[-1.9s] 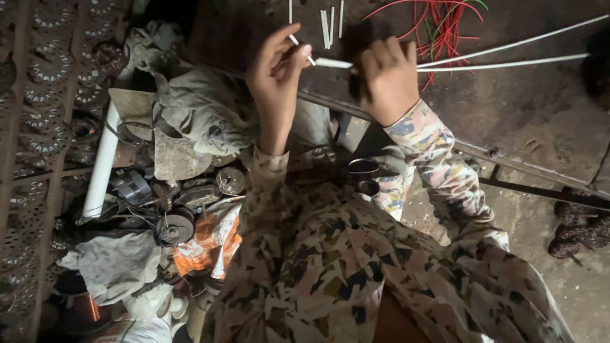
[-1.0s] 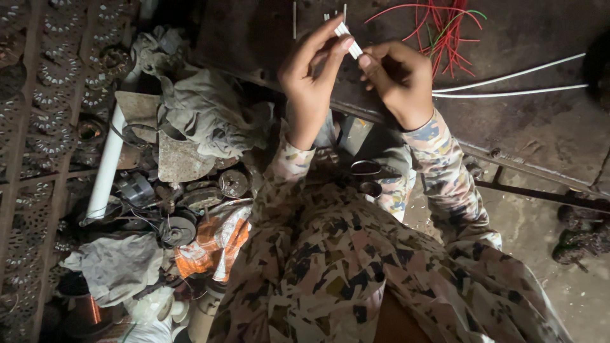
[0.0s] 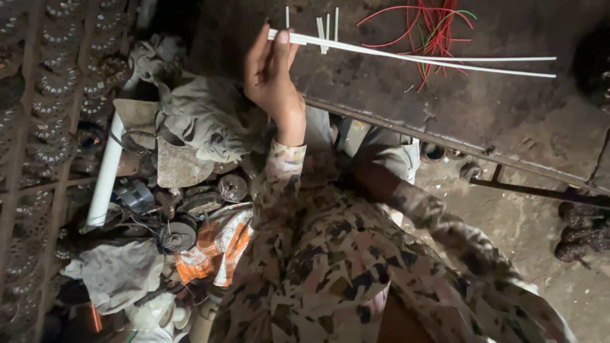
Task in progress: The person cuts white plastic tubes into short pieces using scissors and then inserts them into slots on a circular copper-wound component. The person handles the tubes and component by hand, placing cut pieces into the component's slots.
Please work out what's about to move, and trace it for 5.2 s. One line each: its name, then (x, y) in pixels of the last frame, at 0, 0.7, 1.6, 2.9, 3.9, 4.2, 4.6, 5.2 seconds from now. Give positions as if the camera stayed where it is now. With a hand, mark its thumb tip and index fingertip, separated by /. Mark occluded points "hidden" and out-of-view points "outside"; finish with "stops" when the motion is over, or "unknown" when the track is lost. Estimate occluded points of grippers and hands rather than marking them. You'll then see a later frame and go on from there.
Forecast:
pair of long white tubes: (412, 58) (405, 54) (429, 53) (445, 58) (440, 80) (438, 84) (432, 86) (404, 53)
large metal scissors: (355, 161) (350, 151) (324, 87) hidden (359, 164) (359, 164) (359, 164) (345, 150)
short white tube piece: (289, 40) (281, 48) (304, 54) (302, 38) (341, 39) (342, 40) (337, 41) (303, 29)
left hand: (281, 42)/(267, 28) (271, 48)/(259, 37) (296, 58)/(284, 48) (311, 30)/(298, 12) (338, 39)/(323, 20) (337, 37)/(327, 17) (332, 36)/(322, 17) (290, 28)/(275, 16)
right hand: (360, 189)/(349, 179) (355, 184)/(350, 166) (307, 136)/(312, 111) (357, 194)/(346, 184) (370, 54)/(375, 52) (364, 56)/(370, 53) (352, 49)/(359, 41) (359, 183)/(347, 168)

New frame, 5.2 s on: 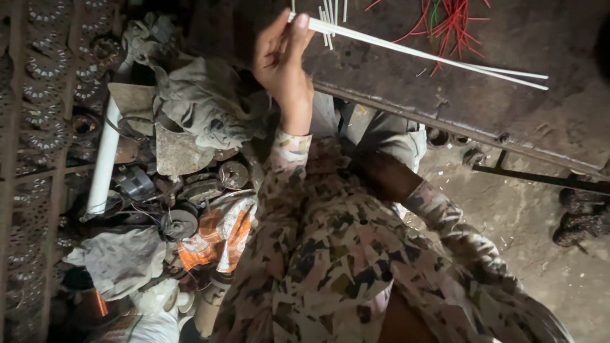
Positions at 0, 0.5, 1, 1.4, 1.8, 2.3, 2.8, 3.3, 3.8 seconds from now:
pair of long white tubes: (419, 54) (391, 65) (374, 60) (380, 62) (378, 48) (377, 44) (380, 48) (411, 50) (411, 50)
large metal scissors: (353, 151) (343, 140) (336, 132) (306, 104) (298, 90) (296, 88) (298, 91) (309, 103) hidden
short white tube piece: (313, 27) (282, 37) (262, 54) (273, 62) (272, 55) (272, 53) (275, 55) (269, 46) (299, 19)
left hand: (299, 25)/(284, 12) (269, 35)/(258, 24) (248, 53)/(241, 47) (261, 63)/(252, 57) (262, 58)/(250, 51) (263, 57)/(253, 49) (264, 57)/(255, 50) (260, 49)/(248, 42) (309, 8)/outside
right hand: (366, 183)/(354, 168) (385, 169)/(385, 161) (333, 169)/(335, 140) (300, 154)/(299, 127) (281, 146)/(285, 105) (277, 137)/(283, 110) (280, 134)/(284, 115) (297, 144)/(299, 141) (353, 190)/(342, 167)

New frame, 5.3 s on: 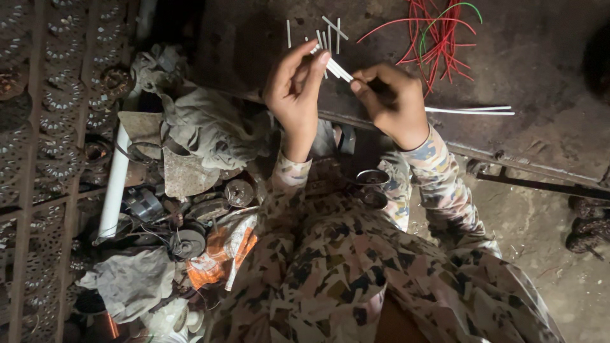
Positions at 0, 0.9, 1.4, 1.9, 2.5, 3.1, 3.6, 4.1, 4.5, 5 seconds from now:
pair of long white tubes: (431, 110) (395, 88) (371, 68) (378, 61) (376, 55) (370, 48) (388, 50) (388, 50) (388, 50) (398, 75)
large metal scissors: (371, 185) (370, 175) (370, 172) (335, 138) (314, 101) (312, 102) (316, 109) (330, 127) (343, 144) (361, 167)
short white tube piece: (329, 65) (301, 67) (276, 63) (287, 69) (291, 68) (288, 68) (284, 61) (292, 49) (291, 53) (302, 75)
left hand: (323, 58)/(311, 42) (287, 63)/(279, 54) (262, 64)/(253, 54) (275, 69)/(266, 61) (280, 72)/(273, 63) (276, 72)/(271, 63) (269, 63)/(263, 55) (295, 31)/(284, 20) (296, 34)/(281, 26) (300, 61)/(291, 51)
right hand: (355, 84)/(360, 81) (373, 207)/(365, 192) (398, 204)/(390, 195) (333, 175)/(328, 159) (300, 144)/(300, 126) (304, 142)/(308, 140) (310, 148)/(320, 152) (361, 195)/(352, 183) (346, 148)/(337, 136) (343, 64)/(349, 61)

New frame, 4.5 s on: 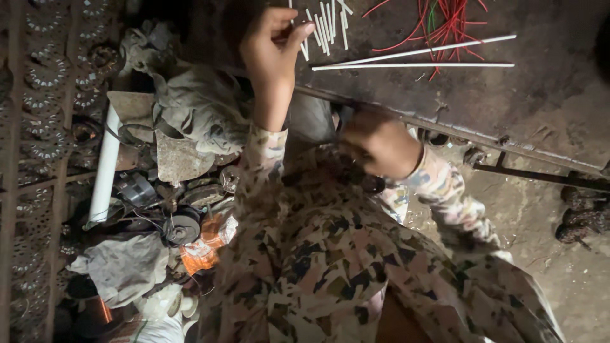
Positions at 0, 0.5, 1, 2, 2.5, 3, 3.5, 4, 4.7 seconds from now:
pair of long white tubes: (414, 60) (421, 82) (451, 104) (454, 106) (457, 109) (457, 113) (390, 77) (386, 82) (404, 65)
large metal scissors: (351, 144) (369, 171) (369, 171) (369, 171) (369, 171) (369, 171) (369, 171) (373, 164) (378, 156)
short white tube piece: (302, 46) (313, 71) (358, 53) (363, 50) (361, 47) (361, 53) (309, 53) (306, 58) (307, 47)
left hand: (309, 25)/(294, 15) (312, 57)/(303, 44) (349, 45)/(343, 29) (355, 47)/(347, 30) (359, 54)/(350, 28) (358, 56)/(350, 32) (302, 54)/(289, 39) (299, 60)/(286, 45) (296, 52)/(282, 37)
right hand: (355, 150)/(346, 138) (358, 61)/(365, 59) (374, 64)/(379, 60) (374, 64)/(375, 63) (375, 65)/(373, 63) (369, 63)/(369, 63) (393, 197)/(380, 187) (376, 188)/(361, 168) (383, 194)/(375, 179)

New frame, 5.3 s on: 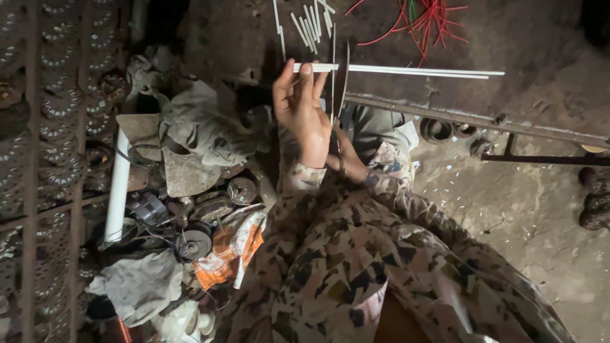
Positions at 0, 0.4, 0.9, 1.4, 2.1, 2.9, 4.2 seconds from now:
pair of long white tubes: (396, 71) (394, 58) (392, 57) (391, 55) (464, 107) stops
large metal scissors: (336, 110) (332, 101) (332, 102) (331, 105) (347, 126) hidden (399, 201)
short white tube piece: (314, 70) (310, 65) (310, 68) (309, 68) (284, 55) (310, 38) (291, 60)
left hand: (306, 75)/(292, 64) (304, 73)/(290, 62) (304, 75)/(289, 64) (303, 74)/(289, 62) (279, 56)/(262, 42) (311, 26)/(306, 12) (286, 48)/(276, 59)
right hand: (318, 155)/(322, 121) (313, 154)/(322, 113) (309, 148)/(322, 112) (309, 150)/(315, 128) (360, 165)/(363, 161) (408, 225)/(413, 206) (401, 176)/(407, 158)

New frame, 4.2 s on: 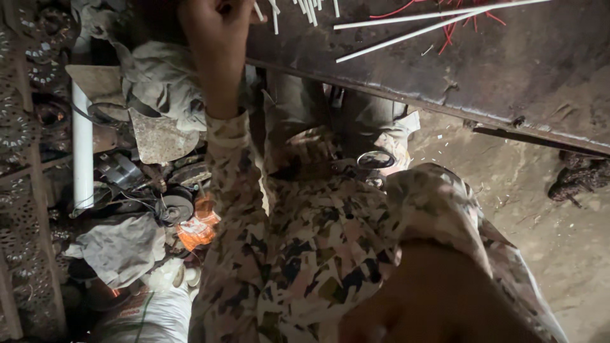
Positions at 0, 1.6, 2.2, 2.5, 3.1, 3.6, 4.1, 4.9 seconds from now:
bunch of short white tube pieces: (310, 9) (310, 9) (310, 9) (336, 98) (335, 94) (337, 85) (336, 92) (336, 74)
left hand: outside/(238, 3) (291, 52)/(284, 36) (329, 80)/(323, 59) (335, 87)/(330, 70) (323, 81)/(323, 69) (329, 79)/(319, 67) (328, 92)/(323, 83) (319, 87)/(318, 69)

